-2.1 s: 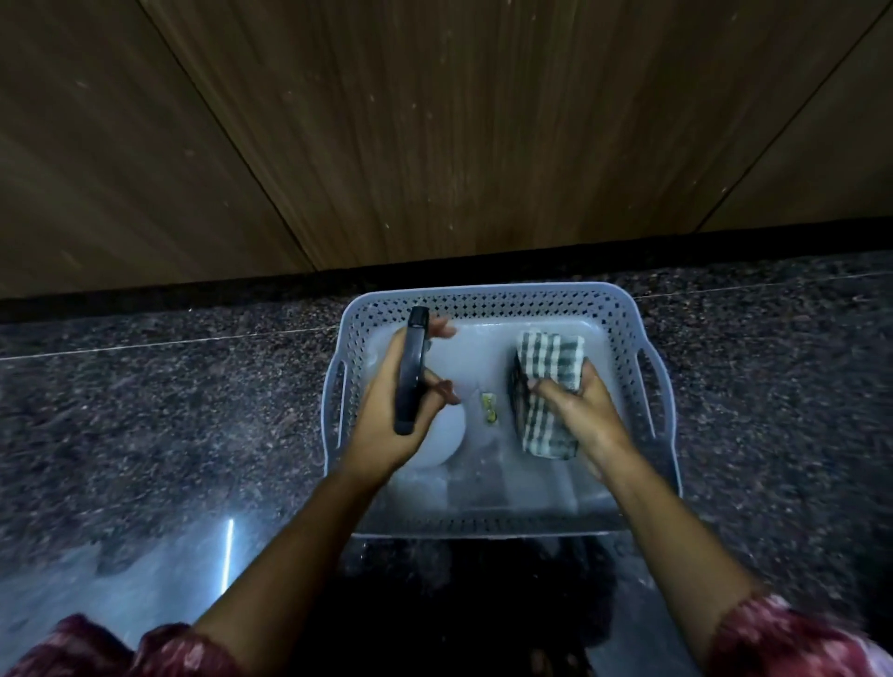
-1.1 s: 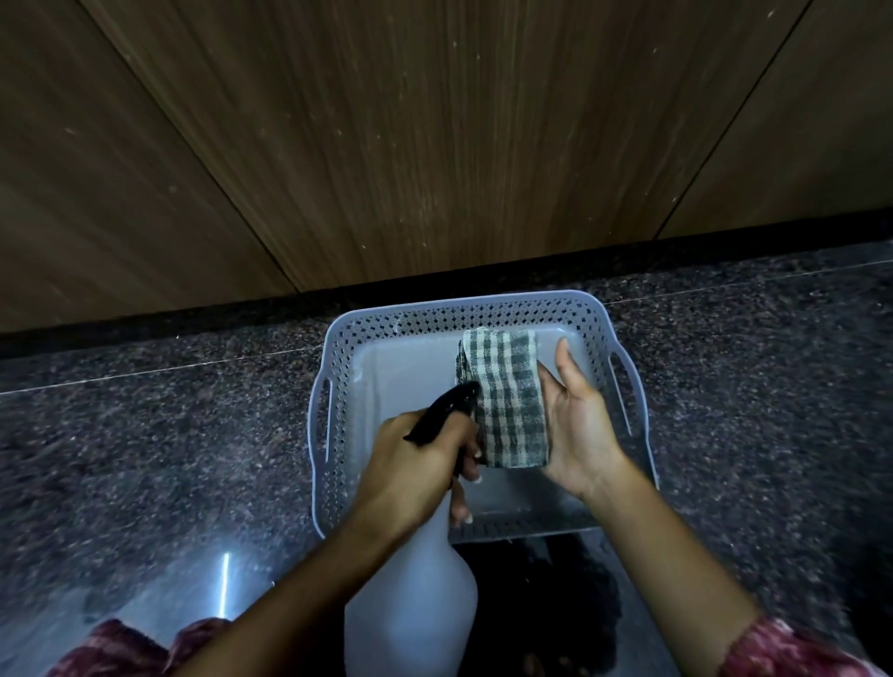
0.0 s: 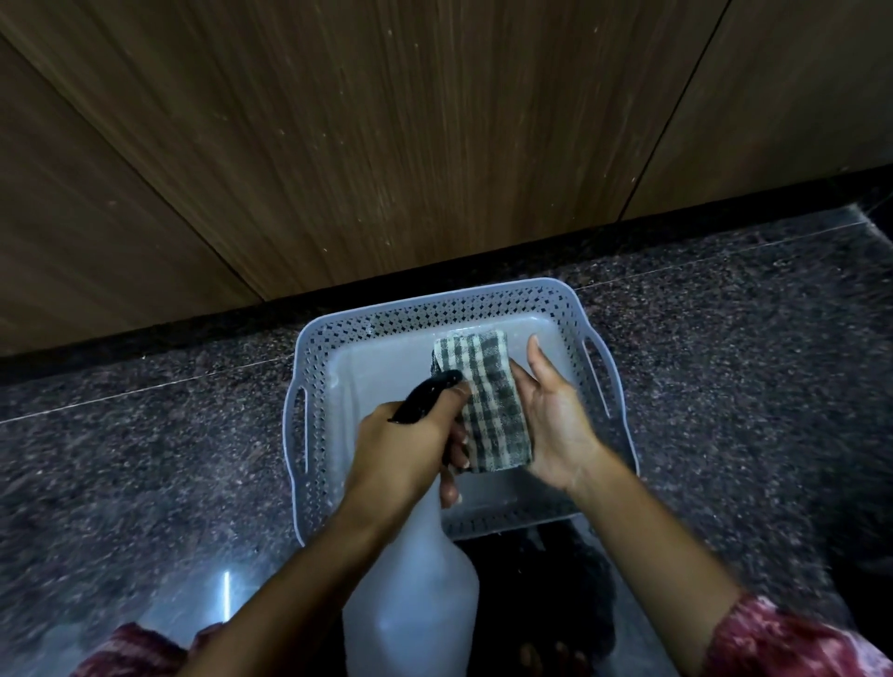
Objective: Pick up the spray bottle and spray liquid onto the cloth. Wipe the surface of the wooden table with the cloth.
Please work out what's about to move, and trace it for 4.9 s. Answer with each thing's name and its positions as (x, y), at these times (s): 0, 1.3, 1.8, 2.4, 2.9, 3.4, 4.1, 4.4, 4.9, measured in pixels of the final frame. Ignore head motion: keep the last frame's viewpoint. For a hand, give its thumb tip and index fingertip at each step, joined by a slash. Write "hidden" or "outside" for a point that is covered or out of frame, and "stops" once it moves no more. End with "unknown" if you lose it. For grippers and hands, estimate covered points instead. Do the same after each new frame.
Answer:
white spray bottle with black trigger: (414, 556) (397, 419) (378, 416) hidden hidden hidden hidden hidden hidden
green and white checkered cloth: (486, 401) (569, 431) outside hidden hidden hidden hidden hidden hidden
left hand: (467, 381)/(476, 425) (401, 327)/(405, 343) unknown
right hand: (527, 338)/(464, 362) (589, 391)/(539, 401) unknown

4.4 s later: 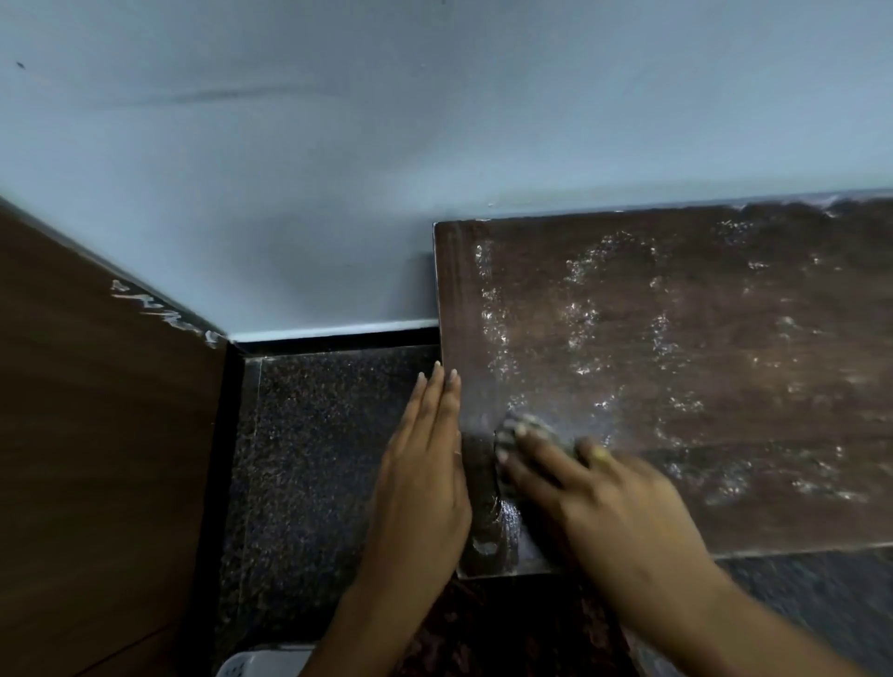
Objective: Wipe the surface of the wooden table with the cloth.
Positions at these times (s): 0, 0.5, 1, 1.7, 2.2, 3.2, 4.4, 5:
green and white checkered cloth: (519, 444) (465, 235) (539, 516) (484, 259) (546, 371) (534, 248) (639, 417) (607, 254)
left hand: (458, 432)/(457, 368) (458, 426)/(464, 362) (488, 429)/(485, 375) (519, 419)/(494, 361) (509, 420)/(500, 362) (557, 411)/(524, 352) (609, 413)/(565, 354) (611, 359)/(579, 314)
right hand: (541, 497)/(509, 462) (476, 231)/(465, 217) (558, 584)/(518, 535) (492, 248)/(485, 234) (558, 438)/(547, 387) (544, 235)/(538, 222) (654, 472)/(635, 441) (628, 248)/(610, 240)

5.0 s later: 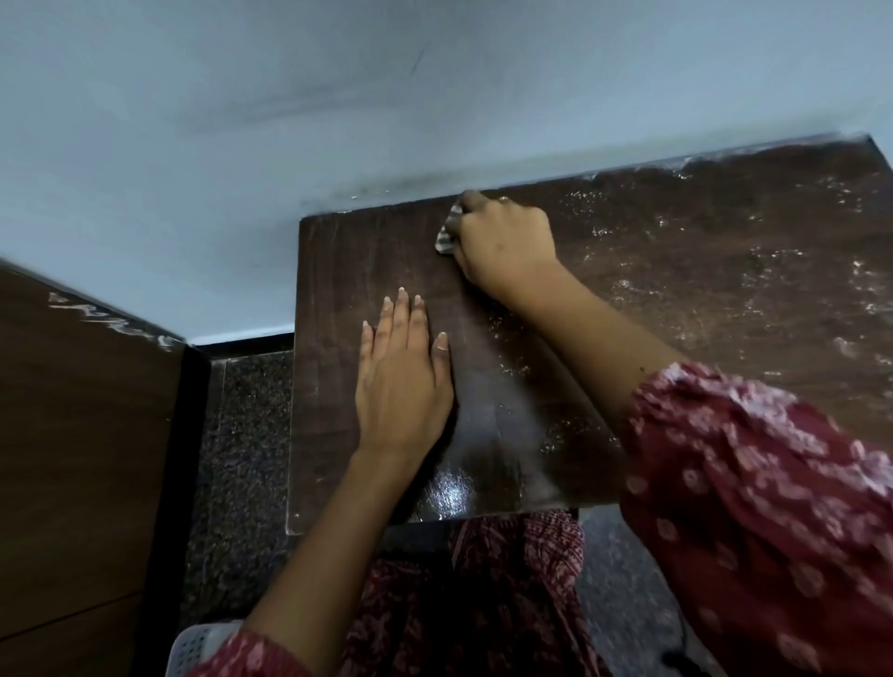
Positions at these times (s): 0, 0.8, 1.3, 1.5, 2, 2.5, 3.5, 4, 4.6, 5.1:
green and white checkered cloth: (451, 232) (534, 410) (471, 198) (483, 224) (562, 474) (543, 321) (599, 441) (594, 310) (595, 241) (680, 463)
left hand: (437, 329)/(415, 289) (453, 339)/(418, 294) (452, 339)/(420, 301) (451, 341)/(420, 303) (476, 338)/(420, 285) (521, 339)/(488, 283) (528, 346)/(485, 293) (554, 333)/(516, 282) stops
right hand: (462, 224)/(458, 218) (554, 475)/(538, 434) (484, 185)/(475, 178) (495, 222)/(491, 212) (568, 550)/(555, 489) (551, 329)/(549, 321) (610, 509)/(599, 449) (605, 346)/(601, 330) (605, 251)/(600, 234) (690, 520)/(669, 480)

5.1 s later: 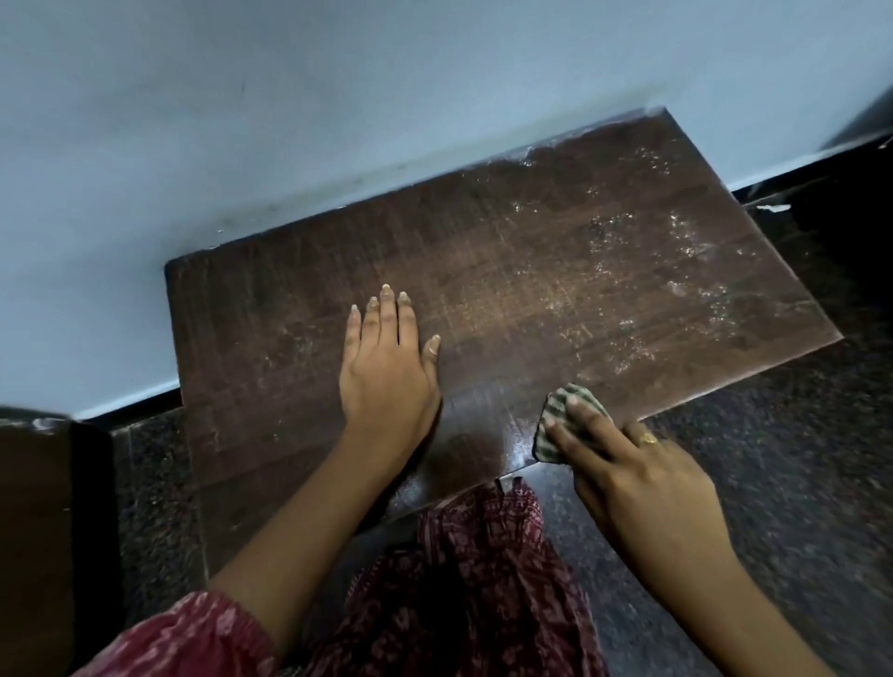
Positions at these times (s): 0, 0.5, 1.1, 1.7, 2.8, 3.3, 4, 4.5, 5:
green and white checkered cloth: (565, 419) (512, 281) (507, 229) (630, 377) (590, 275) (663, 339) (561, 160) (690, 366) (642, 232)
left hand: (432, 329)/(399, 289) (473, 303)/(418, 268) (495, 310)/(419, 278) (551, 304)/(481, 260) (555, 300)/(487, 252) (618, 316)/(558, 263) (608, 324)/(550, 277) (651, 305)/(598, 246) (650, 301)/(599, 258)
right hand: (578, 466)/(562, 435) (535, 321)/(524, 303) (521, 256)/(511, 235) (650, 411)/(619, 386) (603, 323)/(593, 289) (683, 385)/(662, 348) (577, 150)/(564, 145) (717, 423)/(693, 377) (659, 259)/(648, 254)

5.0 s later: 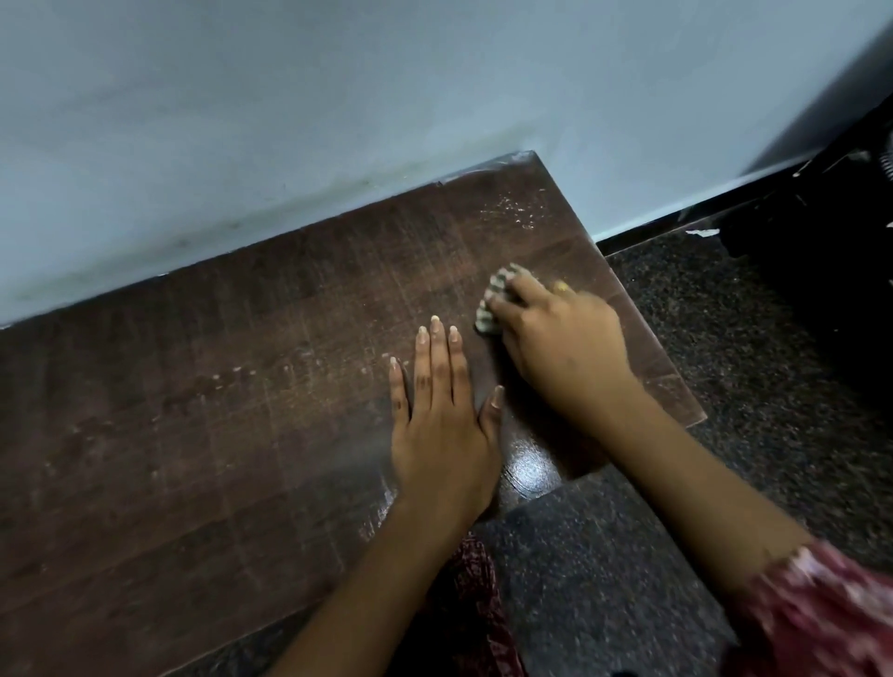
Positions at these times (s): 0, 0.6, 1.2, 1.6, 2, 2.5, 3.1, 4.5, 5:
green and white checkered cloth: (497, 299) (487, 239) (617, 418) (527, 272) (463, 174) (559, 188) (646, 349) (605, 267) (575, 264)
left hand: (495, 383)/(447, 330) (494, 385)/(447, 330) (543, 388)/(493, 325) (534, 385)/(484, 331) (535, 384)/(484, 331) (532, 386)/(480, 330) (611, 372)/(589, 311) (582, 315)/(581, 303) (569, 287)/(575, 237)
right hand: (513, 330)/(507, 321) (498, 244)/(492, 233) (629, 468)/(615, 427) (539, 306)/(533, 286) (472, 194)/(471, 186) (552, 229)/(553, 201) (607, 413)/(631, 362) (592, 307)/(613, 251) (563, 301)/(585, 254)

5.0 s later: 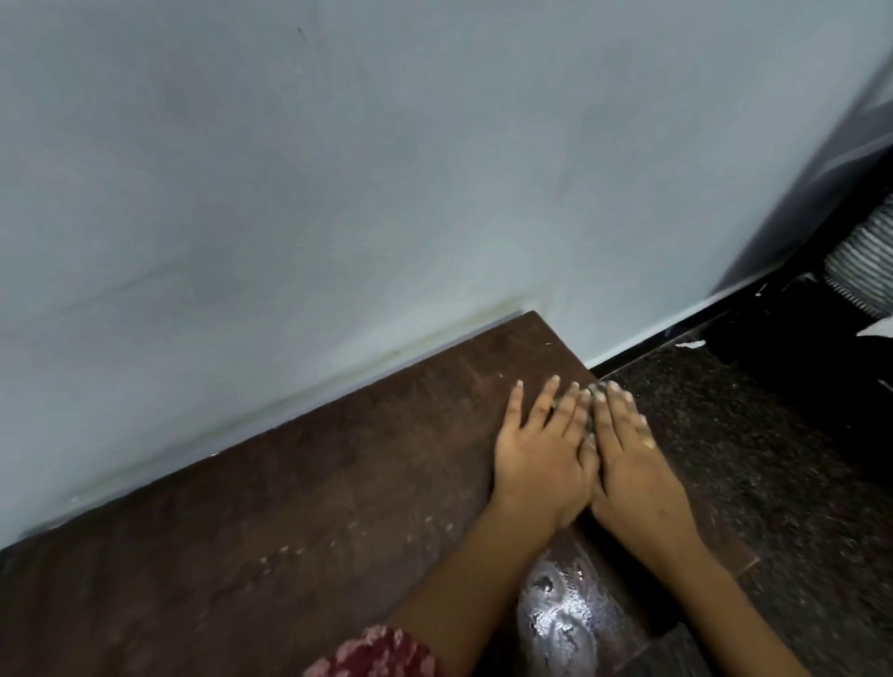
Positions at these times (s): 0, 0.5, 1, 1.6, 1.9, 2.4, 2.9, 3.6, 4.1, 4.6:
green and white checkered cloth: (593, 409) (384, 401) (656, 485) (450, 451) (265, 474) (355, 522) (489, 573) outside outside outside
left hand: (597, 438)/(589, 385) (382, 446)/(371, 397) (651, 548)/(630, 491) (438, 491)/(432, 447) (252, 517)/(242, 466) (361, 586)/(345, 537) (487, 648)/(471, 575) outside outside outside
right hand: (591, 446)/(599, 398) (383, 449)/(385, 397) (654, 552)/(648, 480) (444, 502)/(451, 438) (263, 524)/(270, 467) (369, 602)/(355, 523) (481, 657)/(494, 579) outside outside outside

